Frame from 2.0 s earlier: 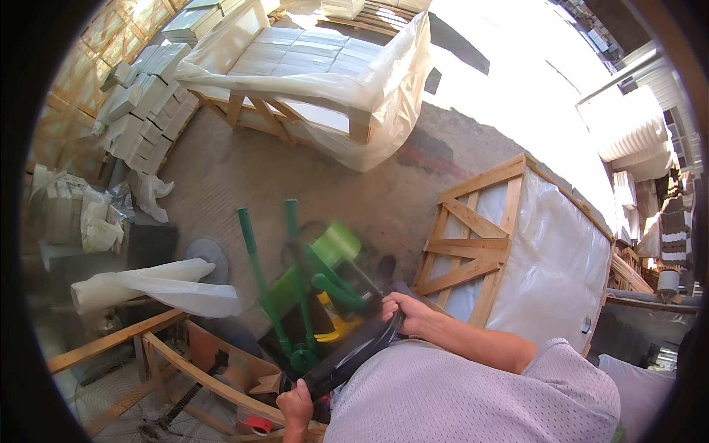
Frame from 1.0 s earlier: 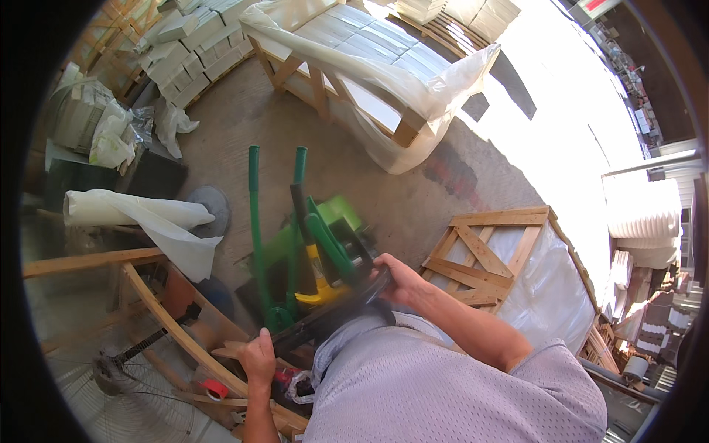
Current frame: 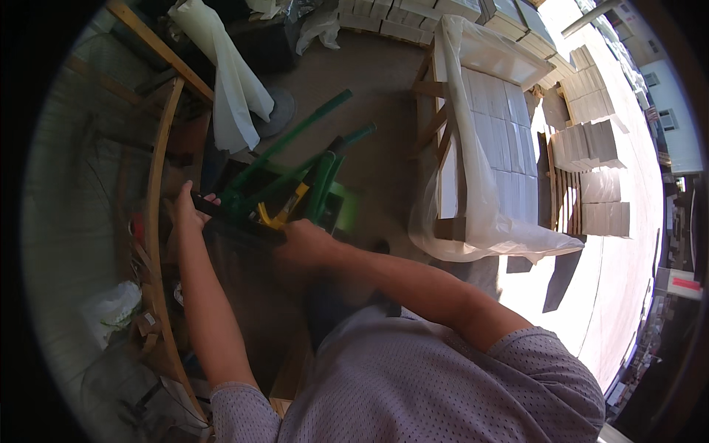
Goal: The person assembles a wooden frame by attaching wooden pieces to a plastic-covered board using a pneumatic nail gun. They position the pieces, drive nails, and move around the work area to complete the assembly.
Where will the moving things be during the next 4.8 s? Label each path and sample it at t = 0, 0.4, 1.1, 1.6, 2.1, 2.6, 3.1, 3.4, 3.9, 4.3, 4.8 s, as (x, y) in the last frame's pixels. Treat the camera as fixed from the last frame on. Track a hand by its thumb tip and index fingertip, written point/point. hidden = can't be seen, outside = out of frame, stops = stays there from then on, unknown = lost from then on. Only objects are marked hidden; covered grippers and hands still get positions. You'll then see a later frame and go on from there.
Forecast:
black and green strapping cart with tools: (271, 205) (268, 219) (279, 255) (252, 299) (262, 301) (278, 307) (300, 325) (305, 326) (358, 341) (362, 344) (385, 344)
left hand: (190, 181)/(196, 193) (193, 184)/(197, 198) (196, 238)/(207, 240) (306, 397)/(295, 408) (328, 393)/(309, 400) (323, 392)/(304, 398) (323, 389)/(306, 397) (322, 391)/(304, 397) (322, 380)/(304, 393) (320, 392)/(302, 396) (313, 387)/(298, 395)
right hand: (279, 251)/(288, 243) (294, 262)/(300, 247) (313, 285)/(319, 278) (287, 293)/(293, 289) (294, 288)/(306, 280) (314, 289)/(323, 281) (355, 313)/(365, 306) (351, 311)/(361, 304) (425, 336)/(432, 332) (434, 343)/(440, 338) (455, 340)/(463, 337)

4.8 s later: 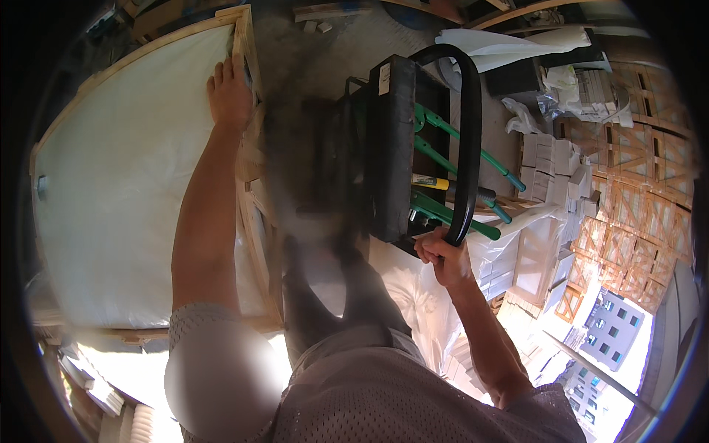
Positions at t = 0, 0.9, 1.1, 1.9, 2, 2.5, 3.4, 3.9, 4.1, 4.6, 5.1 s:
black and green strapping cart with tools: (397, 153) (386, 195) (390, 197) (391, 260) (390, 259) (412, 262) (407, 277) (401, 304) (372, 310) (381, 330) (371, 361)
left hand: (240, 80)/(236, 54) (288, 104)/(279, 88) (397, 259)/(404, 246) (418, 318)/(421, 317) (416, 324)/(419, 324) (392, 314)/(395, 313) (371, 316)/(380, 325) (393, 330)/(388, 332) (393, 362)/(390, 360) (392, 363)/(395, 362) (394, 400)/(392, 397)
right hand: (426, 247)/(436, 255) (398, 285)/(404, 291) (401, 281)/(404, 287) (395, 324)/(396, 312) (394, 333)/(394, 319) (375, 331)/(371, 317) (346, 339)/(342, 319) (371, 352)/(368, 339) (367, 373)/(370, 353) (370, 377)/(374, 367) (369, 406)/(374, 393)

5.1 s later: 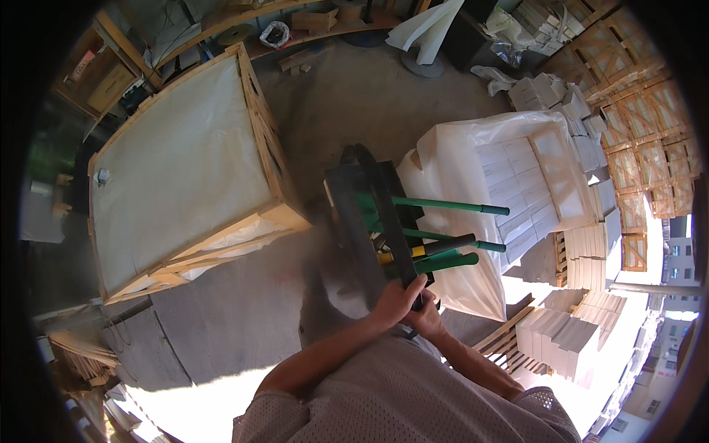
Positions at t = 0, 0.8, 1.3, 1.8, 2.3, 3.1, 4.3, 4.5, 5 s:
black and green strapping cart with tools: (377, 227) (370, 276) (382, 316) (369, 327) (361, 352) (266, 377) (319, 411) (327, 416) (341, 442)
left hand: (422, 280)/(426, 293) (417, 320)/(414, 327) (413, 360)/(418, 363) (369, 343)/(377, 339) (267, 420)/(272, 421) (234, 419)/(237, 418) (296, 436)/(288, 431) (296, 432)/(286, 425) outside/(314, 438)
right hand: (399, 311)/(403, 295) (395, 335)/(397, 326) (397, 382)/(399, 363) (399, 356)/(401, 356) (389, 351)/(397, 360) (265, 416)/(270, 407) outside outside outside

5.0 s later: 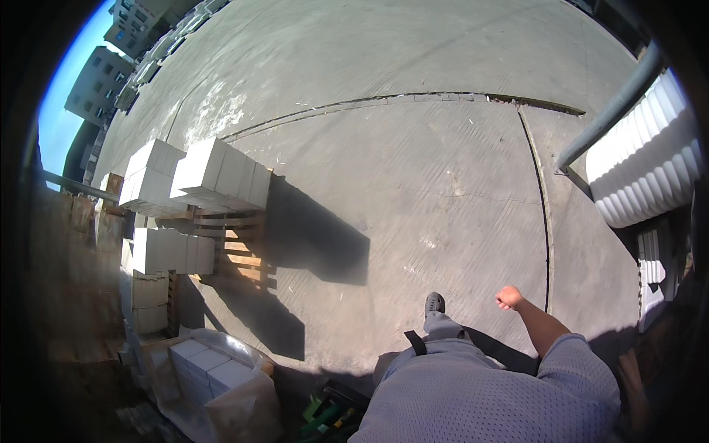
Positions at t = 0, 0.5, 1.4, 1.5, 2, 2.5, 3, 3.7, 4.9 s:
black and green strapping cart with tools: (330, 414) (325, 363) (313, 214) (314, 195) (291, 122) (287, 72) (279, 55) (267, 34) (238, 27)
left hand: (367, 390)/(375, 398) (351, 332)/(364, 341) (334, 185)/(349, 189) (334, 170)/(349, 173) (308, 107)/(320, 107) (305, 65)/(310, 64) (291, 51)/(295, 50) (274, 34)/(277, 33) (243, 28)/(245, 26)
right hand: (496, 298)/(498, 301) (438, 204)/(439, 207) (411, 79)/(411, 81) (386, 61)/(387, 64) (378, 54)/(379, 55) (361, 20)/(362, 21) (317, 12)/(318, 13) (292, 5)/(293, 5) (253, 11)/(253, 11)

